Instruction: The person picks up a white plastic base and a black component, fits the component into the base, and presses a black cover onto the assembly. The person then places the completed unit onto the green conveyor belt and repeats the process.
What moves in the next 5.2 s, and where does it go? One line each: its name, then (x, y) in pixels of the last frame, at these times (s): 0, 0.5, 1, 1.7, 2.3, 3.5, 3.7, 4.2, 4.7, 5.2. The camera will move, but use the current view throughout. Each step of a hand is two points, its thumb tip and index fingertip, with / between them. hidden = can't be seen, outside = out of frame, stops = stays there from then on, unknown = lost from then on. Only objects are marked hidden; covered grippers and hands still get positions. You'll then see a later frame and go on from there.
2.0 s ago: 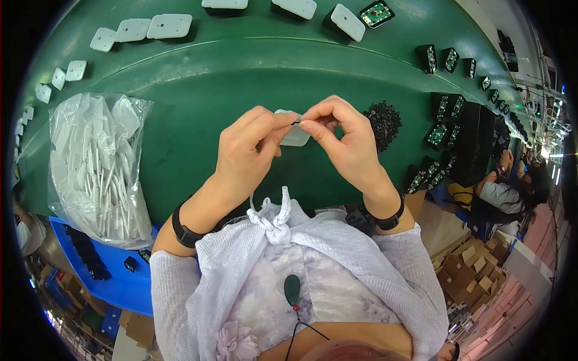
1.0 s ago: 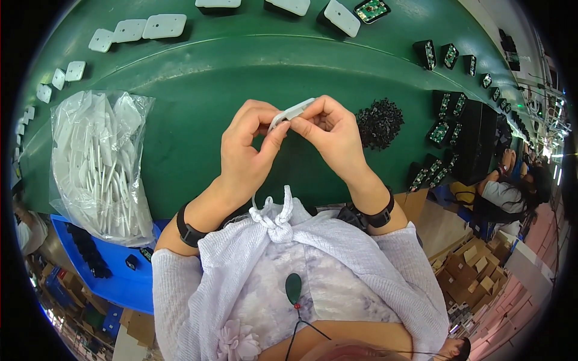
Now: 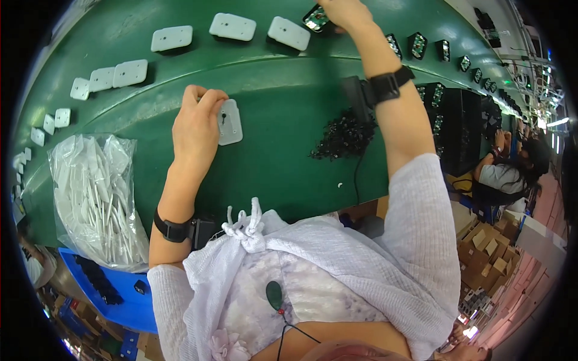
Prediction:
white plastic base: (228, 122) (256, 110) (261, 124) (257, 103) (288, 101) (313, 20) stops
white plastic base: hidden hidden hidden hidden hidden hidden hidden hidden (95, 179) (80, 179)
black cover with circuit board: (319, 18) (328, 75) (258, 117) (251, 84) (270, 83) (305, 28) stops
small black component: (224, 117) (256, 112) hidden hidden hidden hidden hidden hidden hidden hidden
left hand: (219, 101)/(220, 96) (238, 129)/(241, 93) (224, 132)/(245, 107) (250, 122)/(244, 112) (258, 142)/(250, 130) (105, 191)/(100, 185) (107, 198)/(98, 187) (106, 180)/(94, 173) (99, 190)/(92, 192) (89, 195)/(89, 187)
right hand: outside (335, 83)/(339, 61) (275, 127)/(263, 105) (267, 116)/(261, 85) (256, 121)/(259, 82) (339, 16)/(349, 2) (362, 73)/(359, 63) (351, 110)/(351, 104) (358, 104)/(364, 101) (359, 98)/(359, 95)

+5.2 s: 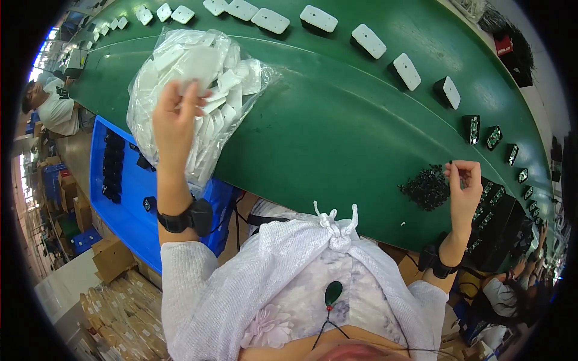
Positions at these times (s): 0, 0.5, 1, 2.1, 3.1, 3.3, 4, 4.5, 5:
white plastic base: (197, 69) (357, 131) (369, 134) (368, 153) (373, 115) (377, 119) hidden hidden (375, 109)
black cover with circuit board: (471, 128) (471, 128) (471, 128) (471, 128) (424, 134) (420, 123) (375, 122) (378, 121) (377, 90)
small black component: (450, 163) (368, 143) (371, 146) hidden (383, 113) (386, 119) hidden hidden hidden
left hand: (195, 88)/(198, 82) (355, 142)/(362, 129) (364, 148)/(370, 143) (366, 153)/(366, 150) (356, 130)/(368, 98) (365, 123)/(386, 96) (342, 122)/(375, 110) (358, 136)/(374, 109) (372, 117)/(373, 117)
right hand: (453, 166)/(454, 164) (379, 143)/(381, 130) (378, 150)/(381, 146) (373, 158)/(387, 152) (424, 145)/(436, 126) (421, 139)/(429, 118) (391, 133)/(385, 113) (390, 131)/(383, 111) (395, 114)/(391, 88)

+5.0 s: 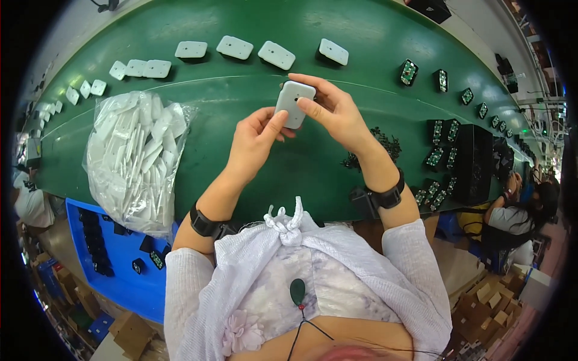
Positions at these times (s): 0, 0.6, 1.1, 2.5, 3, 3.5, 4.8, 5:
white plastic base: (294, 104) (290, 117) (294, 120) (348, 61) stops
white plastic base: hidden hidden hidden hidden (248, 136) (292, 145) (310, 150) (309, 150)
black cover with circuit board: (283, 87) (279, 95) (283, 99) (342, 68) stops
small black component: hidden hidden hidden hidden hidden hidden (325, 142) (314, 145)
left hand: (284, 112)/(290, 112) (281, 129)/(283, 123) (285, 132)/(287, 130) (124, 156)/(119, 142) (247, 136)/(242, 111) (289, 142)/(294, 128) (311, 149)/(313, 141) (310, 150)/(313, 142)
right hand: (300, 101)/(293, 79) (291, 114)/(286, 90) (295, 115)/(289, 91) (370, 60)/(370, 48) (372, 131)/(372, 123) (375, 137)/(373, 131) (333, 141)/(333, 138) (322, 145)/(323, 142)

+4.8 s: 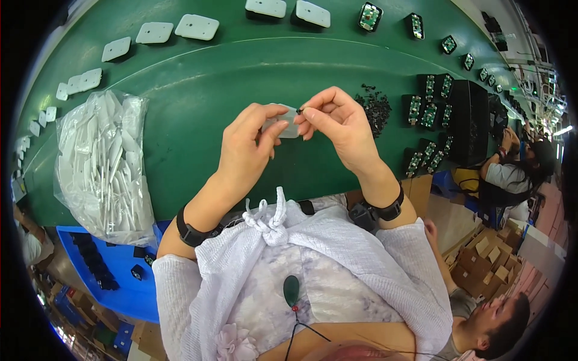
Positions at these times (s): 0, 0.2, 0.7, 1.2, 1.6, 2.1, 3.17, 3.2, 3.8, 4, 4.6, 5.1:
white plastic base: (283, 122) (282, 123) (278, 113) (277, 115) (277, 122) (266, 125) (274, 96) (274, 96) (285, 93) (281, 97) (286, 93) (290, 89)
black cover with circuit board: (369, 16) (369, 16) (369, 16) (369, 16) (369, 16) (369, 16) (346, 12) (334, 12) (290, 80) (285, 84) (287, 89) (279, 76)
small black component: (299, 111) (286, 116) (273, 120) (274, 125) (274, 128) (258, 127) (275, 91) (275, 91) hidden hidden hidden hidden
left hand: (282, 122)/(284, 112) (281, 123)/(283, 113) (268, 123)/(271, 111) (269, 125)/(268, 124) (269, 131)/(268, 127) (260, 127)/(260, 121) (269, 94)/(267, 68) (266, 98)/(263, 66) (256, 97)/(270, 66) (252, 97)/(276, 72) (258, 113)/(274, 81) (277, 96)/(274, 93)
right hand: (307, 110)/(307, 106) (295, 117)/(295, 112) (286, 125)/(291, 123) (281, 125)/(286, 125) (284, 132)/(297, 121) (276, 134)/(289, 129) (330, 9)/(345, 4) (327, 11)/(339, 2) (303, 91)/(298, 66) (297, 94)/(290, 71) (302, 97)/(285, 78) (297, 83)/(286, 62)

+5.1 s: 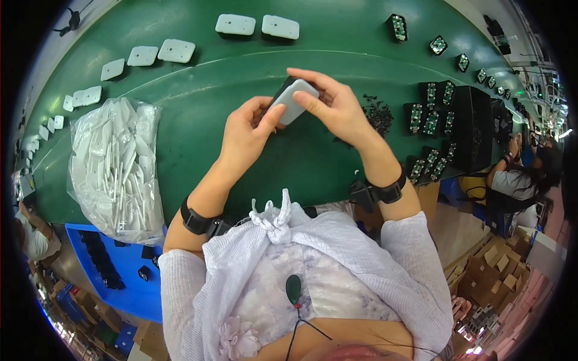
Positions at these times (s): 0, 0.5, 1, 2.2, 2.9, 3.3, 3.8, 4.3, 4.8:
white plastic base: (294, 101) (288, 106) (324, 47) (319, 22) stops
white plastic base: hidden hidden hidden hidden (280, 127) (299, 125) (290, 120) (294, 139) (262, 114)
black cover with circuit board: (283, 88) (302, 57) (321, 29) (310, 31) stops
small black component: hidden hidden hidden hidden hidden (301, 119) (294, 118) (300, 99) (273, 106)
left hand: (282, 108)/(279, 105) (283, 111)/(277, 98) (282, 110)/(272, 84) (91, 146)/(85, 144) (270, 119)/(271, 101) (293, 124)/(300, 114) (283, 119)/(283, 108) (292, 139)/(291, 131) (251, 116)/(259, 113)
right hand: (299, 95)/(289, 76) (292, 105)/(287, 76) (327, 45)/(325, 21) (336, 126)/(341, 111) (329, 113)/(330, 97) (306, 119)/(305, 111) (305, 120)/(310, 115) (308, 104)/(313, 100) (285, 110)/(288, 106)

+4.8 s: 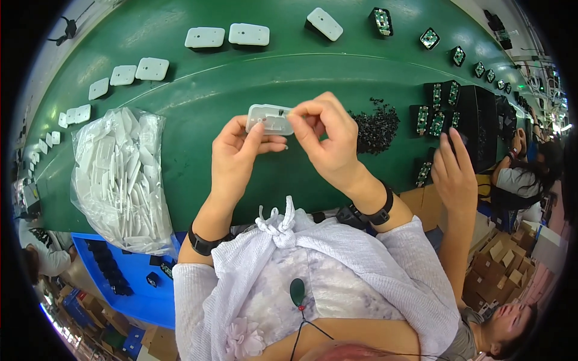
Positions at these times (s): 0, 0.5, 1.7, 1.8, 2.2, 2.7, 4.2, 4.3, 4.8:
white plastic base: (270, 120) (280, 119) (240, 112) (239, 110) (271, 101) (281, 111) (316, 71) (341, 45) (349, 30)
black cover with circuit board: (419, 120) (419, 120) (416, 100) (416, 96) (343, 79) (288, 103) (310, 49) (333, 32) (335, 36)
small black component: (282, 113) (275, 126) (241, 105) (241, 107) (274, 97) hidden hidden hidden hidden
left hand: (259, 123)/(267, 119) (274, 132)/(274, 124) (235, 93)/(232, 85) (248, 107)/(227, 86) (257, 125)/(256, 93) (258, 119)/(264, 86) (274, 124)/(276, 111) (262, 139)/(262, 121) (136, 170)/(132, 160)
right hand: (294, 117)/(297, 112) (285, 126)/(289, 126) (414, 105)/(427, 86) (411, 105)/(421, 87) (344, 89)/(356, 67) (299, 114)/(292, 90) (315, 69)/(318, 39) (344, 42)/(338, 22) (346, 25)/(337, 11)

